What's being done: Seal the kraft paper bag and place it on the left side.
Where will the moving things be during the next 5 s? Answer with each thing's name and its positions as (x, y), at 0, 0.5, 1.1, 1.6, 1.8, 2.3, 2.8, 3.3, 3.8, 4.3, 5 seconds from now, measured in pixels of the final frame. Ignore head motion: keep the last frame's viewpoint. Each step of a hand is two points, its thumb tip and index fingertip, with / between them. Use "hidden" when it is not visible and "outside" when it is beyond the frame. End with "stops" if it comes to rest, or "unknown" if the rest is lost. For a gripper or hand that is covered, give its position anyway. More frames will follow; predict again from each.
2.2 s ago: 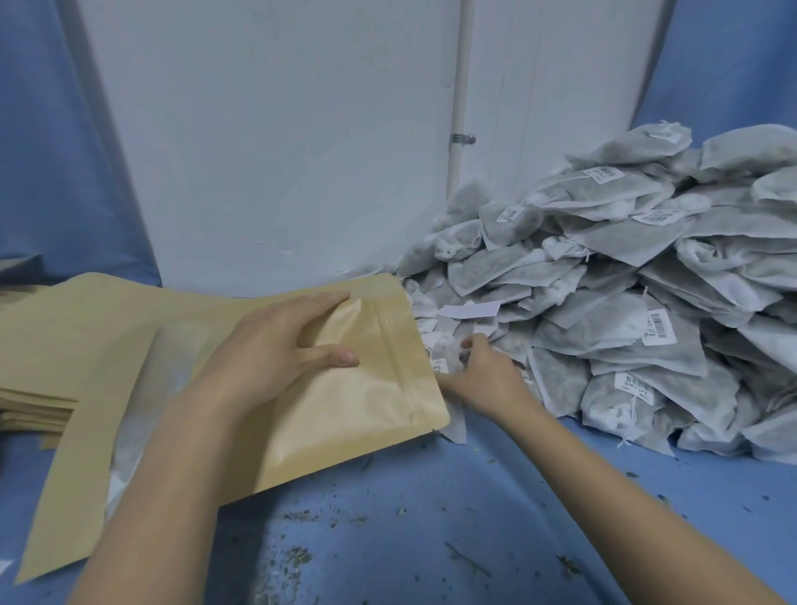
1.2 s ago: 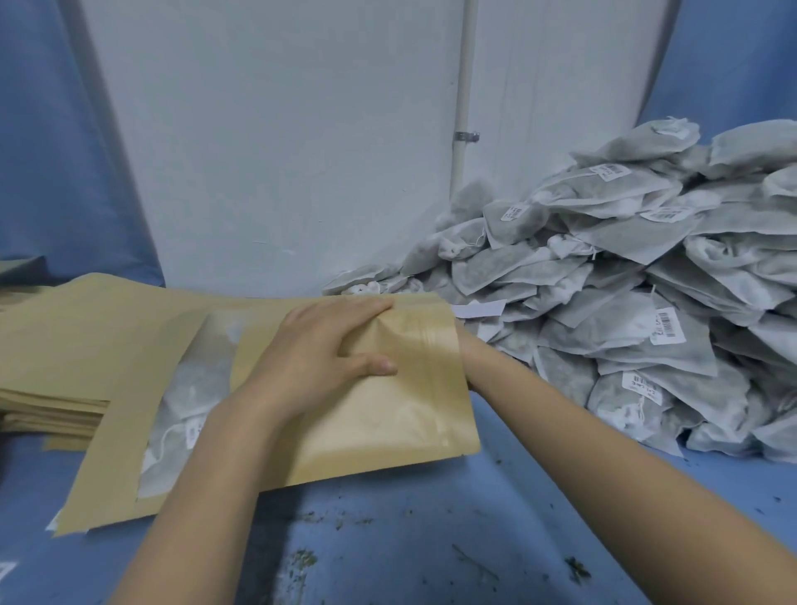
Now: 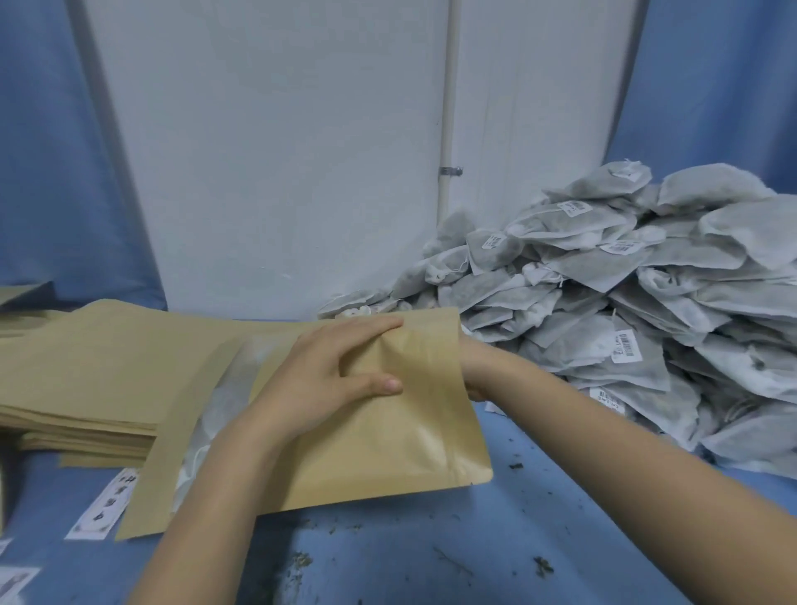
kraft paper zip bag: (311, 418) (441, 336) hidden outside outside hidden hidden hidden outside hidden outside
left hand: (408, 386)/(409, 312) (538, 459)/(428, 168) unknown
right hand: (402, 357)/(394, 355) (419, 248)/(435, 261) unknown

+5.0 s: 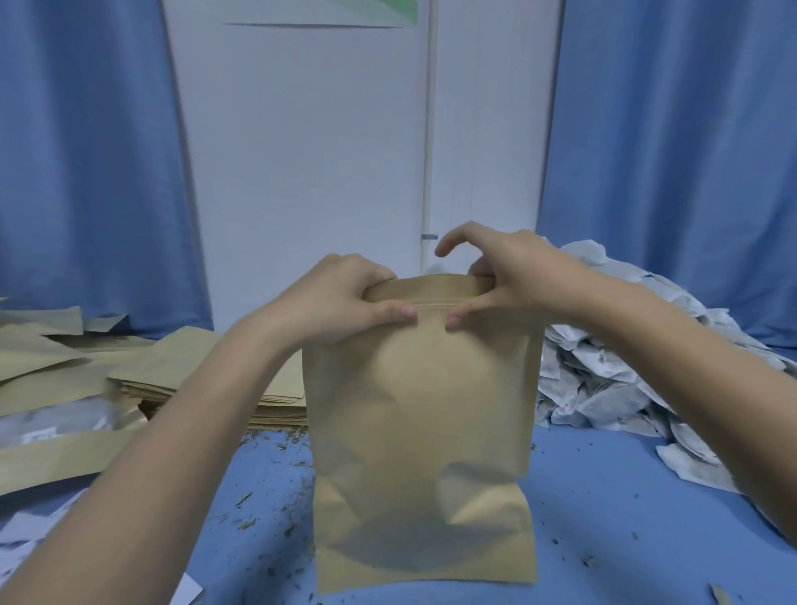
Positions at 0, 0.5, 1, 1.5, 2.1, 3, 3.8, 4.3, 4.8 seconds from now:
kraft paper zip bag: (421, 430) (409, 443) (398, 431) (379, 420) (383, 429) (371, 428) (363, 439) (352, 411) (382, 398)
left hand: (420, 310)/(380, 316) (424, 319)/(359, 318) (386, 311)/(368, 307) (358, 302)/(336, 310) (366, 304)/(343, 315) (369, 309)/(345, 316) (353, 311)/(319, 315) (323, 303)/(319, 299) (324, 290)/(332, 294)
right hand: (438, 327)/(431, 259) (417, 303)/(451, 309) (416, 323)/(446, 306) (445, 313)/(458, 302) (435, 314)/(451, 311) (388, 302)/(394, 302) (355, 299)/(383, 308) (355, 321)/(414, 296) (403, 304)/(470, 290)

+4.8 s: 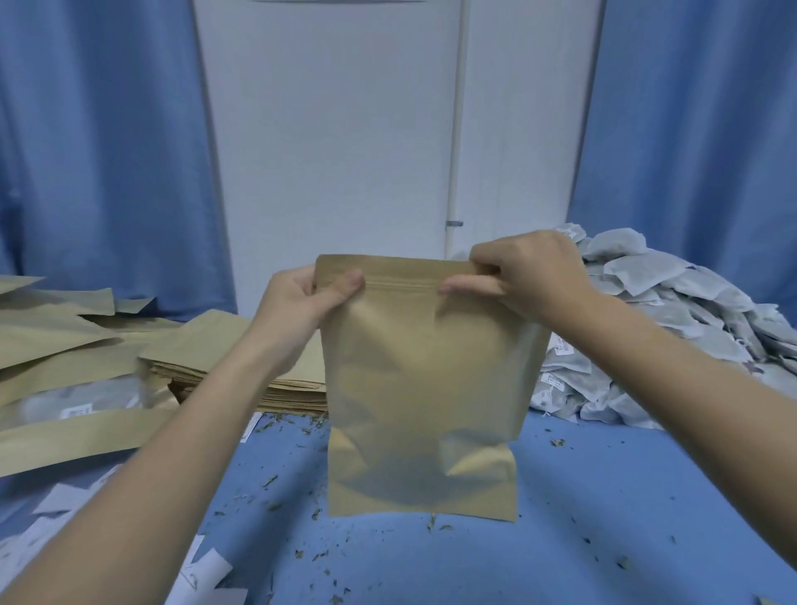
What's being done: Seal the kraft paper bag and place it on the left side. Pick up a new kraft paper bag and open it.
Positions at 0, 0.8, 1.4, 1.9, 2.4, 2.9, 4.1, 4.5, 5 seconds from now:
kraft paper zip bag: (426, 387) (402, 375) (7, 289) (81, 310) stops
kraft paper zip bag: (218, 343) (218, 343) (218, 343) (234, 349) (127, 282) (282, 397) (300, 426) (315, 426) (329, 408)
left hand: (357, 273)/(365, 277) (343, 330)/(362, 334) (44, 357)/(95, 365) (208, 370)/(216, 391) (208, 365)/(202, 326) (205, 461)/(284, 375) (351, 377)/(358, 377) (356, 387)/(364, 385) (411, 414)/(406, 399)
right hand: (439, 290)/(511, 276) (472, 366)/(454, 367) (116, 305)/(140, 317) (272, 396)/(271, 380) (267, 376)/(265, 359) (403, 370)/(394, 374) (358, 403)/(345, 391) (388, 397)/(378, 405) (399, 387)/(386, 368)

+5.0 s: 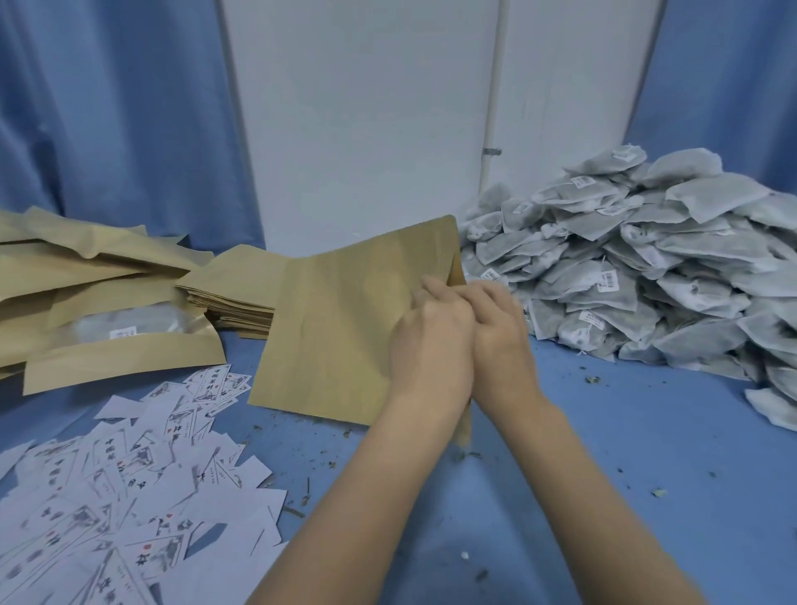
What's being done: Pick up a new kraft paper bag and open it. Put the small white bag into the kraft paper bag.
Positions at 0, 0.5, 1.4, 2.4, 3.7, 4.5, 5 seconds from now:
kraft paper zip bag: (361, 324) (434, 302) (356, 301) (308, 304) (307, 303) (306, 300) (301, 305)
left hand: (445, 338)/(439, 324) (491, 323)/(521, 358) (403, 314)/(408, 253) (355, 309)/(347, 259) (359, 308)/(347, 256) stops
right hand: (433, 311)/(419, 289) (557, 317)/(535, 309) (454, 294)/(442, 290) (465, 283)/(468, 274) (454, 289)/(449, 273) (412, 253)/(408, 264) (427, 274)/(432, 280)

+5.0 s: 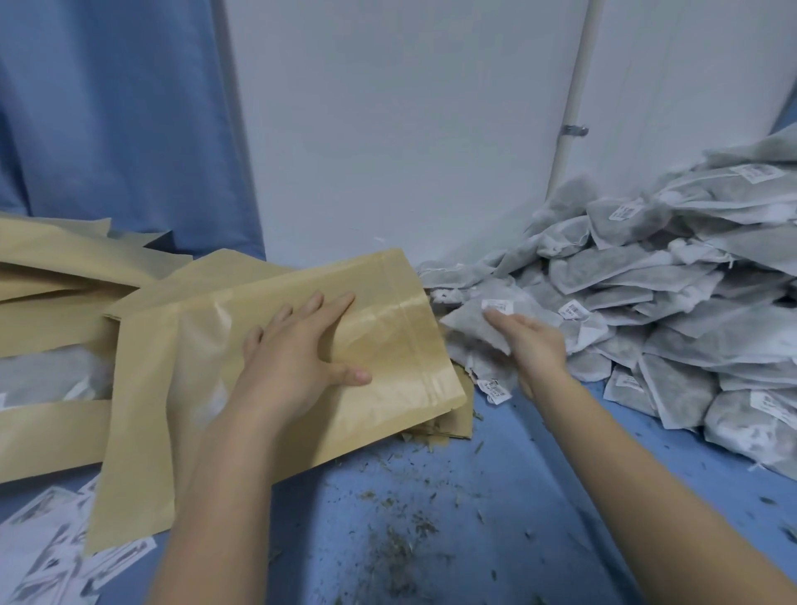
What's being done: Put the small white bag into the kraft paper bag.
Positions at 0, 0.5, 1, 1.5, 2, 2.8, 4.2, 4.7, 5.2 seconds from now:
kraft paper zip bag: (274, 380) (291, 377) (282, 371) (281, 364) (306, 358) (292, 364) (305, 406) (226, 580) outside
small white sachet: (451, 274) (451, 274) (453, 286) (470, 279) hidden hidden hidden hidden hidden
left hand: (371, 370)/(354, 280) (392, 370)/(390, 287) (372, 351)/(362, 270) (368, 353)/(362, 287) (390, 366)/(395, 295) (379, 358)/(378, 287) (492, 361)/(450, 315) (629, 492)/(534, 433) outside
right hand: (484, 310)/(493, 319) (440, 336)/(430, 314) (472, 284)/(465, 280) (492, 291)/(499, 274) (421, 322)/(410, 319) (502, 321)/(512, 280) unknown

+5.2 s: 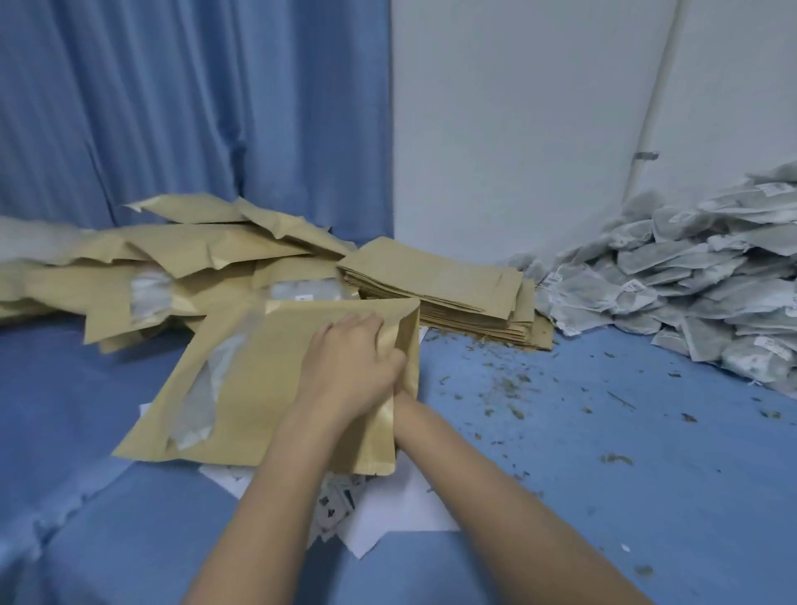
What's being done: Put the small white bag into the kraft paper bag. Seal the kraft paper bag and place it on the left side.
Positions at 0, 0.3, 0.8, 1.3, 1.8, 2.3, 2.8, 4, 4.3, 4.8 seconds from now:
kraft paper zip bag: (280, 384) (238, 392) (238, 387) (246, 385) (253, 382) (275, 365) (419, 277) (724, 310) (678, 327) (705, 322)
white paper label: hidden hidden (380, 408) (400, 392) (423, 366) (389, 369) hidden hidden hidden hidden
left hand: (393, 343)/(384, 329) (333, 337)/(339, 331) (336, 329)/(336, 335) (345, 328)/(349, 332) (349, 324)/(351, 330) (365, 294)/(356, 331) (475, 185)/(469, 192) (648, 117)/(676, 131) (623, 141)/(617, 175) (632, 162)/(633, 180)
right hand: (374, 375)/(370, 397) (322, 380)/(311, 385) (364, 421)/(381, 391) (410, 383)/(427, 406) (426, 358)/(430, 347) (395, 350)/(388, 360) (418, 304)/(406, 251) (683, 144)/(705, 70) (658, 178)/(678, 152) (642, 177)/(681, 181)

